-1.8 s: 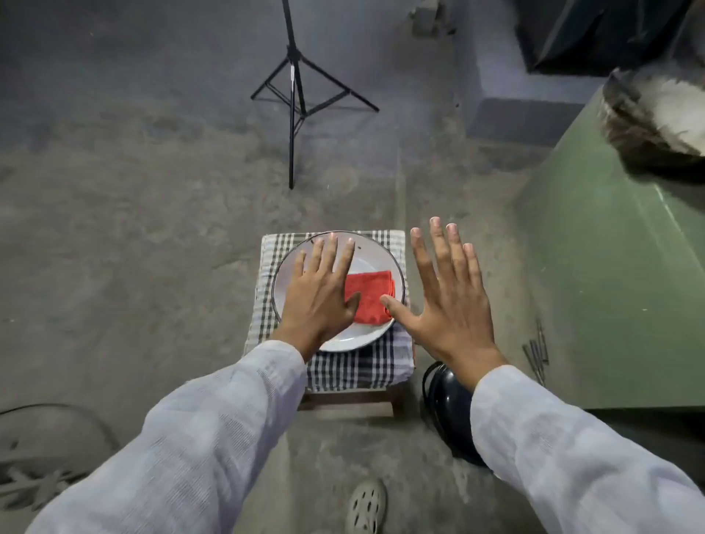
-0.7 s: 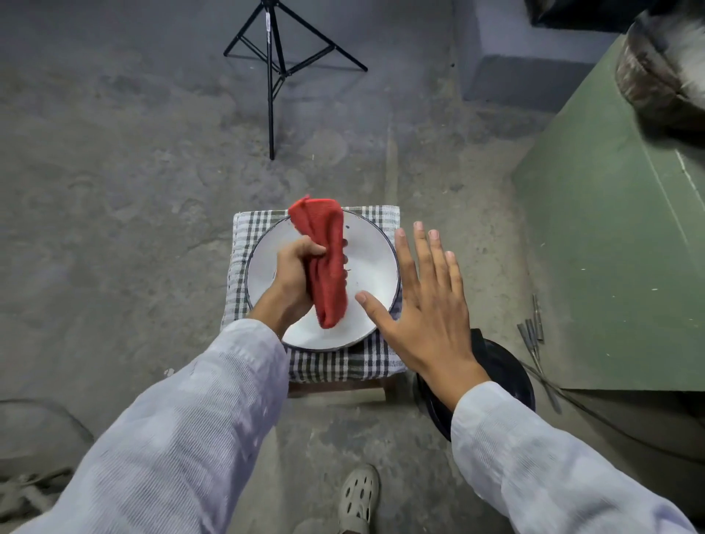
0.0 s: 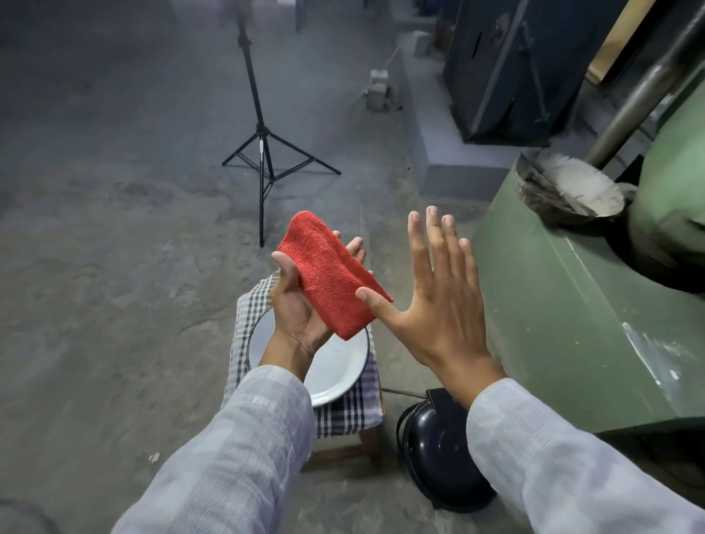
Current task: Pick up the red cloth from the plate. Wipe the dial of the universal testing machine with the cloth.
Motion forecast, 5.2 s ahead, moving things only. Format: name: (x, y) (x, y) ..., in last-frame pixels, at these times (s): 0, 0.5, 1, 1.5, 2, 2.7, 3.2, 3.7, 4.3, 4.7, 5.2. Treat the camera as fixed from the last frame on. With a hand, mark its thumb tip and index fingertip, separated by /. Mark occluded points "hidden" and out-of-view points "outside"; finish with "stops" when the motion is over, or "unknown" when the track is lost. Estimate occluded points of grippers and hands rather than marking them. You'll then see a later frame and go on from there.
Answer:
red cloth: (331, 274) (458, 209) hidden hidden hidden hidden hidden hidden hidden hidden hidden
left hand: (291, 247)/(345, 243) (416, 149)/(481, 157) unknown
right hand: (363, 286)/(420, 212) (549, 224)/outside unknown

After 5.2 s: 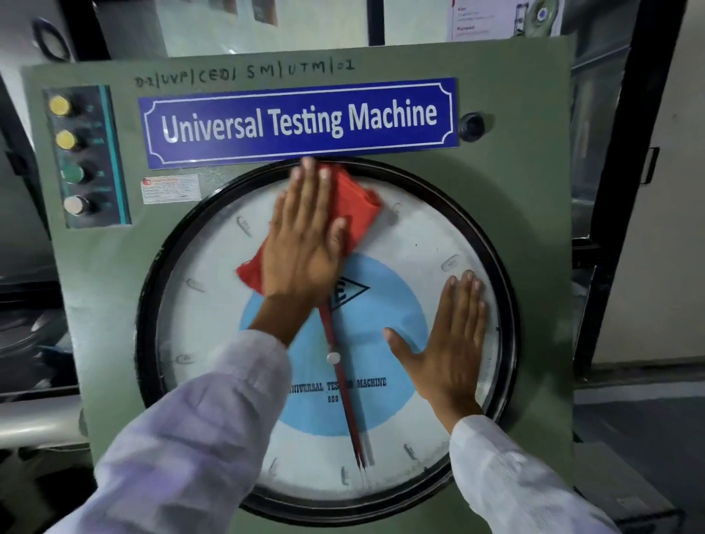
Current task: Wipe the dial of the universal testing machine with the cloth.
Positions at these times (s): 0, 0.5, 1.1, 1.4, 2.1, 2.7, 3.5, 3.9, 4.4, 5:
red cloth: (312, 229) (339, 233) (267, 240) (329, 231) (380, 245) (422, 262) (187, 235) (391, 198) (233, 203) (401, 210)
left hand: (335, 218)/(313, 173) (375, 224)/(356, 179) (289, 221)/(257, 181) (351, 213)/(322, 172) (404, 245)/(381, 191) (465, 267)/(455, 212) (217, 208)/(171, 176) (436, 199)/(417, 173) (251, 187)/(234, 169) (454, 236)/(426, 156)
right hand: (391, 322)/(460, 281) (384, 316)/(449, 264) (382, 319)/(456, 272) (389, 322)/(463, 286) (394, 341)/(458, 306) (395, 339)/(455, 307) (385, 315)/(441, 272) stops

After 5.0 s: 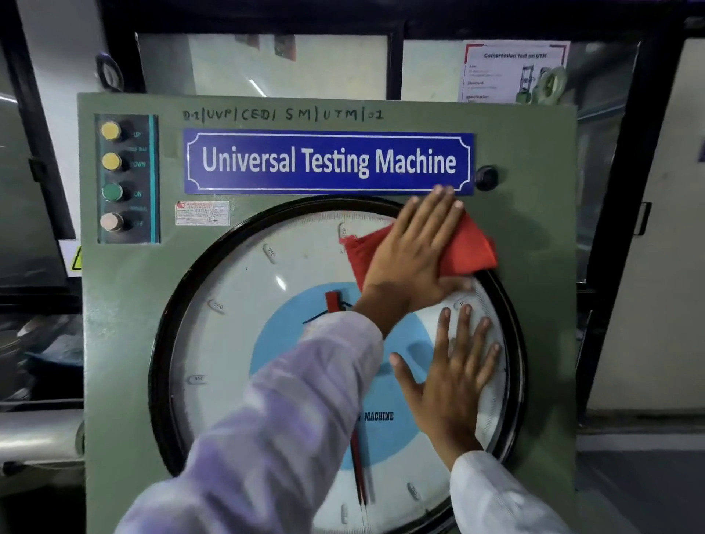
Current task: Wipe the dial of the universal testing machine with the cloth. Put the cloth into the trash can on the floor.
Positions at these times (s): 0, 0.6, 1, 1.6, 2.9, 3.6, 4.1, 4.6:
red cloth: (420, 249) (358, 268) (315, 278) (89, 370) hidden hidden hidden hidden
left hand: (470, 277)/(446, 202) (365, 279)/(404, 227) (302, 274)/(319, 228) outside/(9, 266) unknown
right hand: (399, 350)/(453, 312) (396, 361)/(452, 310) (382, 349)/(441, 305) (136, 403)/(215, 288) unknown

